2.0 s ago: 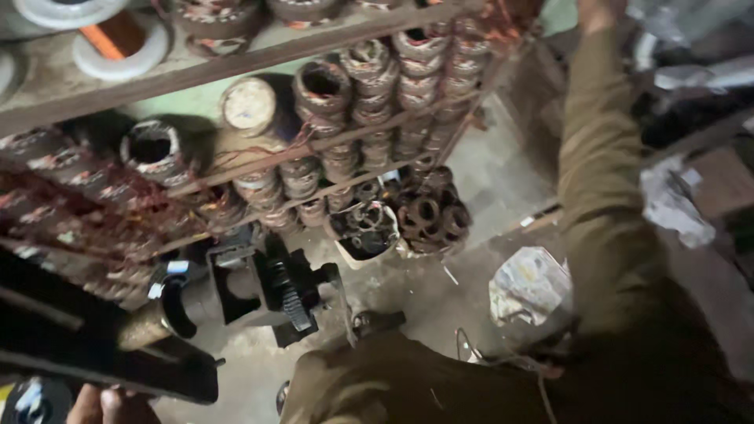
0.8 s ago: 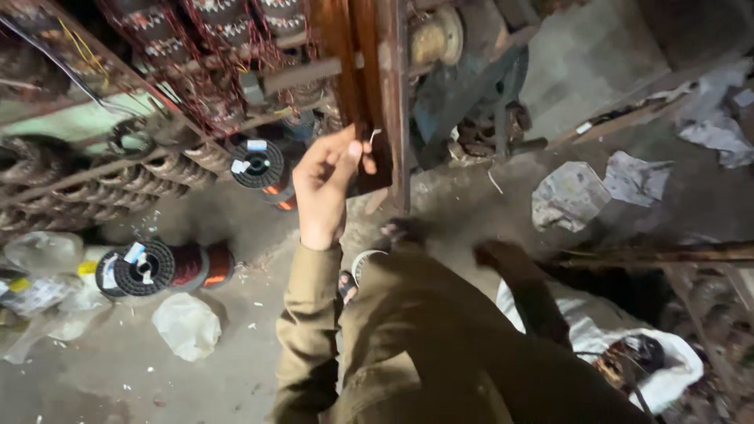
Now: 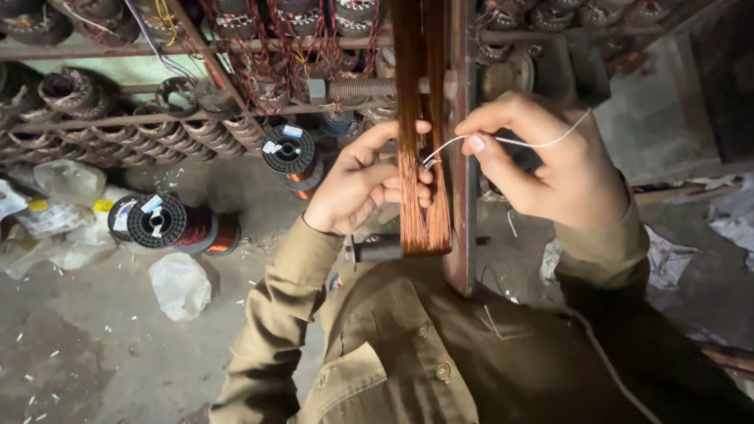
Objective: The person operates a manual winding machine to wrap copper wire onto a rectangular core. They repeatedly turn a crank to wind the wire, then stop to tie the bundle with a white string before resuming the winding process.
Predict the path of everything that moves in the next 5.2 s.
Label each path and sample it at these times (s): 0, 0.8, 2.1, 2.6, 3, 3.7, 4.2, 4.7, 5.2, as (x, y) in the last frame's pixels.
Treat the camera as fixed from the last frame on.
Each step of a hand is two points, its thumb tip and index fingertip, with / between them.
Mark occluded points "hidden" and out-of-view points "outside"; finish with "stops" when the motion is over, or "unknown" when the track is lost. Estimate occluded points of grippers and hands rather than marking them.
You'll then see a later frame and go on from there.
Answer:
white tying string: (495, 139) (451, 130) (492, 121) (490, 121) (463, 151) (461, 148) (466, 158) (477, 145) (486, 141)
rectangular winding former with copper coil: (438, 130) (428, 125) (436, 124) (436, 121) (436, 108) stops
left hand: (402, 170)/(423, 128) (377, 157)/(379, 148) (426, 162)/(427, 151) (428, 191)/(428, 165) (404, 188)/(418, 126) (393, 183)/(396, 121) (401, 150)/(400, 145) (380, 142)/(385, 146) (411, 138)/(410, 132)
right hand: (473, 141)/(470, 129) (457, 124)/(448, 116) (571, 70)/(543, 92) (529, 45)/(513, 79) (447, 177)/(447, 154) (424, 159)/(435, 153) (422, 156)/(429, 149) (437, 160)/(467, 155) (446, 158)/(472, 148)

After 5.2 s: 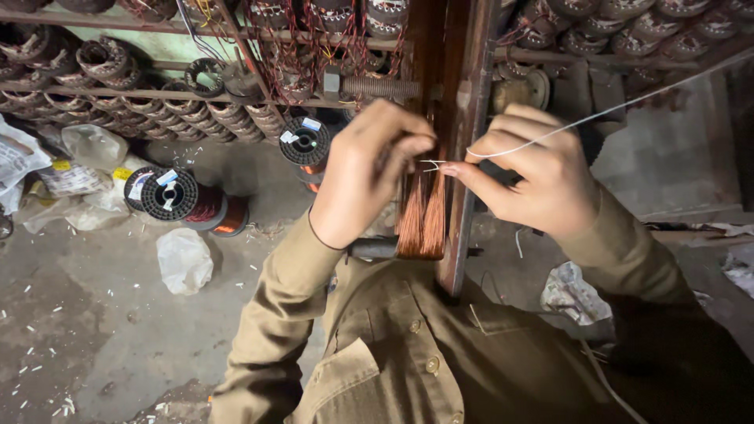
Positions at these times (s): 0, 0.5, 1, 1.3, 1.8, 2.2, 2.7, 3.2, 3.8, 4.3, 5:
white tying string: (495, 154) (483, 130) (477, 125) (472, 141) (443, 154) (445, 168) (448, 167) (441, 163) (479, 173) (488, 214) (471, 173)
left hand: (420, 142)/(419, 136) (413, 156)/(434, 117) (423, 177)/(432, 131) (411, 181)/(428, 117) (401, 183)/(417, 119) (394, 154)/(403, 127) (403, 159)/(407, 150) (398, 144)/(400, 143) (403, 152)/(397, 145) (412, 155)/(398, 153) (388, 164)/(387, 157)
right hand: (453, 167)/(480, 160) (439, 153)/(459, 136) (439, 152)/(449, 135) (441, 169)/(445, 155) (427, 164)/(428, 158) (425, 156)/(432, 152) (428, 154)/(434, 151) (443, 161)/(492, 177) (529, 212)/(528, 189) (704, 269)/(727, 261) (632, 62)/(645, 54)

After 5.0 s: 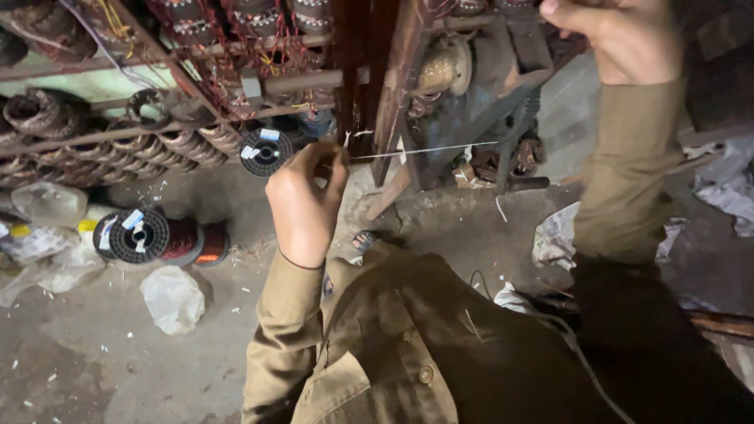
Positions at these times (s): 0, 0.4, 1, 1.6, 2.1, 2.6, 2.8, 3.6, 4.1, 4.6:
white tying string: (424, 150) (431, 155) (419, 152) (453, 215) (532, 164) hidden hidden hidden hidden hidden
rectangular winding former with copper coil: (377, 71) (377, 71) (377, 71) (377, 71) (377, 71) (474, 5) (478, 58) (475, 102) (495, 102) (478, 114)
left hand: (341, 158)/(338, 151) (344, 153)/(355, 155) (348, 168)/(346, 165) (392, 280)/(396, 275) (421, 419)/(449, 402) (317, 31)/outside (372, 107)/(334, 62) (384, 148)/(387, 108) (421, 154)/(430, 127) unknown
right hand: (554, 8)/outside (543, 91)/(552, 80) (371, 157)/(348, 135) (559, 74)/(557, 71) (568, 34)/(591, 12) (648, 212)/(661, 195) (690, 228)/(705, 225) (647, 257)/(658, 262) (501, 301)/(548, 157) (435, 259)/(456, 205)

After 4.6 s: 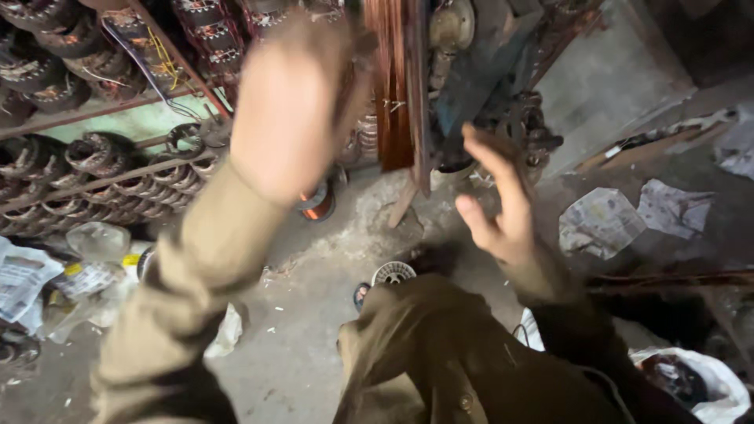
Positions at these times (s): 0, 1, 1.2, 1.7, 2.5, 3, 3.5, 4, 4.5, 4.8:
rectangular winding former with copper coil: (485, 40) (462, 65) (461, 61) (435, 100) (406, 107) (393, 76) (386, 59) (388, 67) (390, 74) (394, 91)
metal crank handle: (539, 140) (539, 140) (539, 140) (539, 140) (539, 140) (539, 140) (584, 40) outside (530, 48) (518, 80)
right hand: (465, 193)/(476, 142) (527, 72)/(597, 16) (518, 70)/(620, 43) (524, 145)/(515, 105) (484, 112)/(440, 141) (534, 151)/(545, 95) (573, 43)/(572, 12) (544, 8)/outside (503, 34)/(502, 13) (480, 69)/(480, 52)

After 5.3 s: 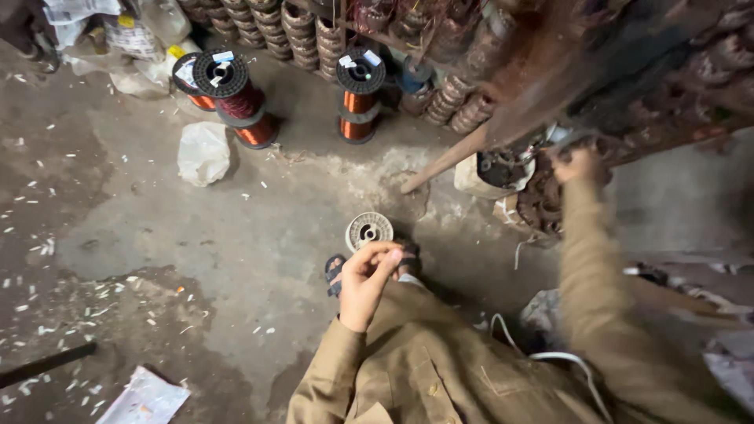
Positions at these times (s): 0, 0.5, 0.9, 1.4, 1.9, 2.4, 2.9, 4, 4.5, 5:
rectangular winding former with copper coil: (548, 59) (554, 78) (581, 39) (504, 54) (495, 63) (584, 41) (565, 52) (567, 51) (574, 11) (501, 53)
metal crank handle: (568, 155) (677, 152) (718, 45) (560, 142) (685, 132) (645, 162) (610, 188) (613, 187) (599, 192) (586, 195)
left hand: (396, 254)/(399, 247) (403, 223)/(405, 218) (412, 205)/(413, 201) (406, 227)/(409, 223) (413, 206)/(414, 202) (419, 200)/(419, 195) (415, 202)/(415, 198) (412, 200)/(421, 202) (415, 196)/(422, 196) (412, 201)/(419, 203)
right hand: (557, 152)/(571, 144) (669, 158)/(679, 144) (674, 59)/(696, 38) (536, 132)/(558, 117) (667, 142)/(681, 127) (577, 79)/(598, 75) (584, 185)/(605, 193) (600, 185)/(614, 181) (625, 52)/(638, 46) (576, 190)/(589, 190)

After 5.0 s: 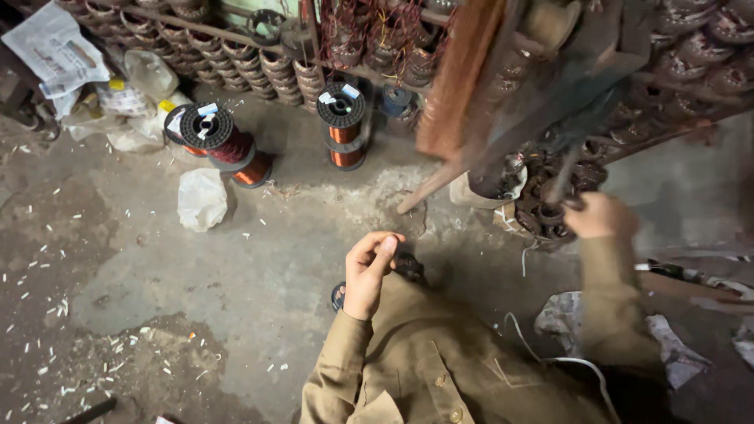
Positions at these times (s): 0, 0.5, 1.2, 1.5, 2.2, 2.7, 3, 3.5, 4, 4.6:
rectangular winding former with copper coil: (471, 77) (489, 43) (475, 58) (530, 68) (473, 75) (471, 73) (467, 75) (476, 66) (476, 71) (521, 73)
metal crank handle: (575, 206) (598, 193) (634, 173) (636, 172) (641, 170) (584, 192) (556, 202) (665, 53) (559, 202) hidden
right hand: (564, 202)/(577, 200) (605, 61)/(623, 49) (624, 177)/(630, 167) (609, 61)/(627, 49) (624, 170)/(633, 164) (542, 83)/(552, 74) (548, 200)/(559, 191) (618, 60)/(632, 48) (549, 207)/(561, 199) (587, 89)/(601, 74)

